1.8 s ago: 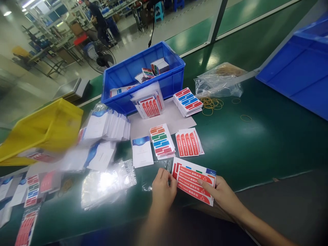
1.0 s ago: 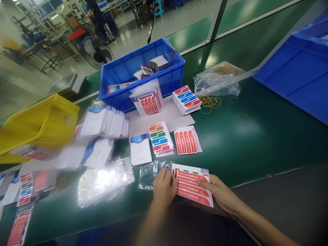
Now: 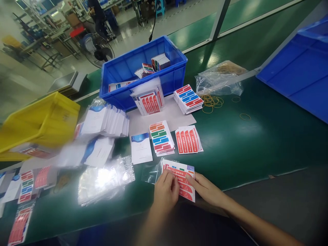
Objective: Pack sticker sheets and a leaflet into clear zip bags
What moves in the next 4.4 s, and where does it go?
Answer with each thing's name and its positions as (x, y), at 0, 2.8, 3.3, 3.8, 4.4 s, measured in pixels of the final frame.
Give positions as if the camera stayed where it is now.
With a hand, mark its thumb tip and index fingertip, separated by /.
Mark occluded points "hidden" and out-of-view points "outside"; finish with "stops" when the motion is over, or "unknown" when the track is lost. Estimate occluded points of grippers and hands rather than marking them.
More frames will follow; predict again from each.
set of sticker sheets and leaflet: (180, 180) hidden (165, 160) (150, 112) (150, 112)
clear zip bag: (159, 174) hidden (167, 158) (154, 114) (154, 114)
white and blue leaflet: (141, 148) (141, 148) (141, 148) (141, 148) (136, 165)
right hand: (186, 176)/(177, 175) (164, 178)/(167, 181) (159, 144)/(158, 148) (144, 135)/(138, 122) (147, 177)/(139, 172)

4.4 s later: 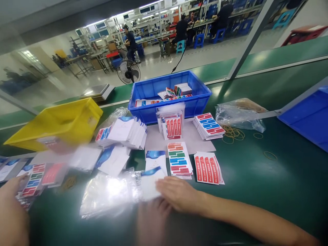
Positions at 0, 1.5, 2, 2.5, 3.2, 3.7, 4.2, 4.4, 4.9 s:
white and blue leaflet: (153, 183) (201, 216) (201, 216) (201, 215) hidden hidden hidden hidden hidden
multicolour sticker sheet: (179, 160) (188, 212) (188, 212) (188, 211) hidden hidden hidden hidden hidden
red sticker sheet: (208, 169) (208, 169) (206, 167) (198, 190) (185, 210) (180, 208) (179, 208) (180, 219) (182, 217)
clear zip bag: hidden hidden hidden hidden hidden (136, 187) (156, 197) (168, 195) (176, 195)
left hand: (146, 196)/(158, 190) (189, 212)/(187, 205) unknown
right hand: (164, 200)/(156, 193) (192, 181)/(193, 178) (212, 183)/(205, 175) (213, 203)/(202, 196) (188, 212)/(183, 202) (186, 208)/(183, 209) (185, 205)/(178, 195) (182, 213)/(177, 216) (183, 209)/(184, 221)

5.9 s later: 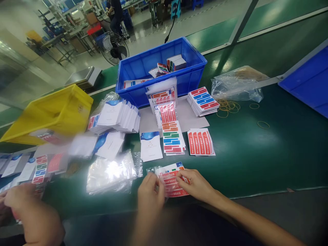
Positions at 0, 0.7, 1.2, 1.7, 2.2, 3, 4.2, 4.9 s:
red sticker sheet: (173, 182) (194, 186) (197, 189) (196, 189) (194, 189) (184, 183) (170, 187) (187, 186)
clear zip bag: (158, 180) (157, 184) (157, 185) (156, 184) (156, 180) (158, 177) (170, 187) (187, 186)
left hand: (159, 180)/(160, 190) (171, 179)/(173, 187) (173, 181)/(176, 187) (175, 180)/(178, 185) (175, 179)/(178, 183) (174, 180)/(177, 183) (164, 187)/(167, 194) (177, 187)/(182, 191)
right hand: (177, 178)/(179, 186) (200, 182)/(192, 179) (202, 182)/(195, 185) (201, 183)/(195, 186) (200, 184)/(194, 187) (190, 178)/(185, 177) (177, 200)/(173, 183) (199, 181)/(198, 190)

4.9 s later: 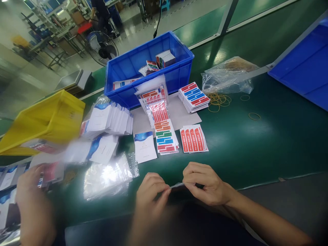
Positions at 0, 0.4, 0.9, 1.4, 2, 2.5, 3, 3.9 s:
set of sticker sheets and leaflet: (159, 112) (159, 112) (159, 112) (159, 112) (159, 110) (161, 100) hidden hidden
clear zip bag: (159, 112) (159, 112) (159, 112) (159, 112) (159, 110) (161, 100) hidden hidden
red sticker sheet: (176, 187) (178, 188) (177, 187) (174, 188) (141, 147) (147, 102) hidden hidden
clear zip bag: (176, 187) (178, 188) (177, 187) (174, 188) (141, 147) (147, 102) hidden hidden
white and blue leaflet: (145, 147) (145, 147) (145, 147) (145, 147) (145, 147) (145, 147) (145, 147) (139, 158)
left hand: (168, 188)/(171, 192) (174, 193)/(173, 189) (171, 190)/(173, 195) (169, 189)/(173, 194) (130, 146)/(133, 146) (148, 107)/(135, 95) unknown
right hand: (188, 181)/(187, 190) (185, 184)/(184, 189) (184, 185)/(182, 191) (178, 190)/(176, 193) (163, 112)/(168, 113) (172, 103)/(169, 95) (161, 105)/(167, 94) (150, 171)/(142, 167)

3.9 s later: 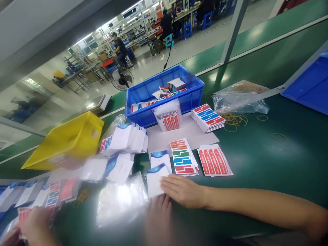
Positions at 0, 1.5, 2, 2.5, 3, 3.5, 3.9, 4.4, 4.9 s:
white and blue leaflet: (158, 180) hidden (211, 207) (204, 184) hidden hidden hidden hidden hidden
multicolour sticker sheet: (182, 157) hidden (195, 210) hidden hidden hidden hidden hidden hidden
red sticker sheet: (214, 161) (214, 161) (214, 161) (193, 192) (194, 197) (194, 200) (196, 199) (200, 220) (203, 219)
clear zip bag: hidden hidden hidden hidden hidden (147, 186) (150, 193) (175, 189) (179, 189)
right hand: (171, 196)/(161, 191) (221, 179)/(204, 155) (222, 177)/(208, 161) (216, 241)/(196, 211) (200, 201)/(191, 183) (201, 199)/(200, 200) (199, 195)/(194, 186) (195, 207)/(191, 212) (198, 203)/(197, 214)

